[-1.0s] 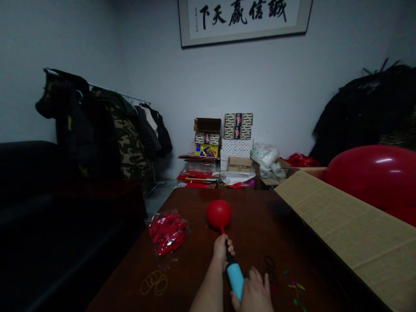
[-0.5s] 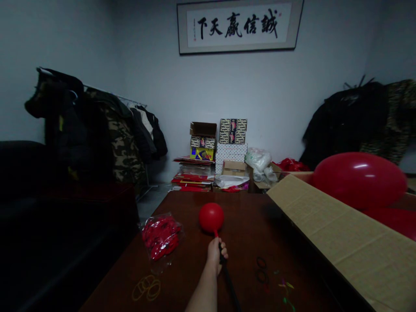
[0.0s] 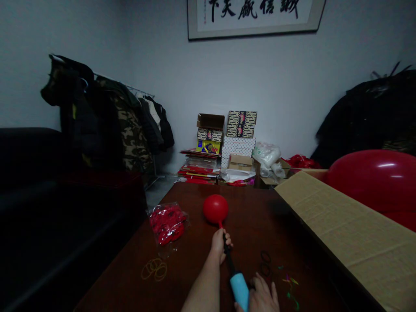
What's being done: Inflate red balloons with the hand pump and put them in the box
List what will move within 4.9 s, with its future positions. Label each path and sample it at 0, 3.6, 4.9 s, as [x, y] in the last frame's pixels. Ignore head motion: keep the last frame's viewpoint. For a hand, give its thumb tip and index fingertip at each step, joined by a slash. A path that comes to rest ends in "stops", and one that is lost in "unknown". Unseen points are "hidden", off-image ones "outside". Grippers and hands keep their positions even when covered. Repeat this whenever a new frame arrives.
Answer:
blue and black hand pump: [238, 283] [232, 266] [236, 277]
right hand: [242, 297]/[246, 295] [233, 276]/[241, 272] [236, 283]/[242, 279]

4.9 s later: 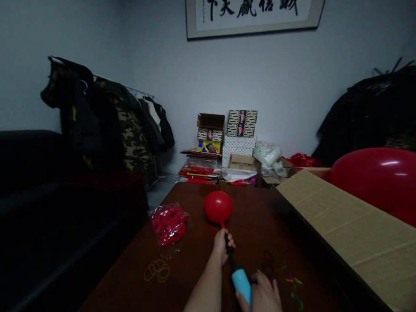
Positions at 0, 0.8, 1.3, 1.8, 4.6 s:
blue and black hand pump: [240, 280] [244, 296] [243, 296] [236, 269] [236, 274]
right hand: [240, 286]/[246, 282] [250, 307]/[252, 309] unknown

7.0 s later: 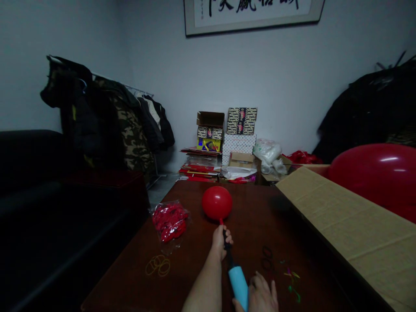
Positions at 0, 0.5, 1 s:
blue and black hand pump: [237, 277] [239, 283] [236, 268]

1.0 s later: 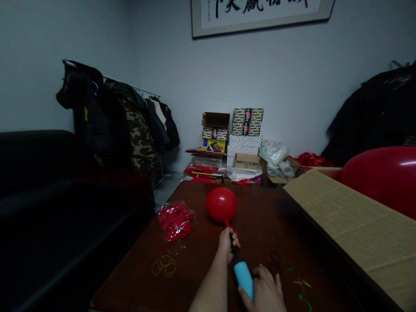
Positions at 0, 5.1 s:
right hand: [245, 287]/[250, 283] [251, 298]/[255, 297]

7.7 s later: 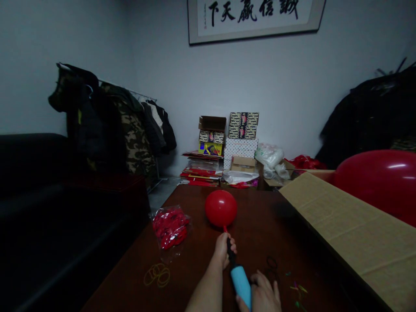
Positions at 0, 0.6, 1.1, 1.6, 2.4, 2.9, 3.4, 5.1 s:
blue and black hand pump: [239, 277] [244, 302] [247, 308] [240, 281] [246, 300] outside [243, 290] [240, 282]
right hand: [242, 295]/[246, 291] outside unknown

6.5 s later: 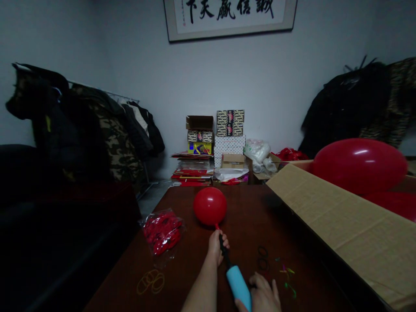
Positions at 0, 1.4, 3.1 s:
blue and black hand pump: [235, 277] [232, 267] [234, 275]

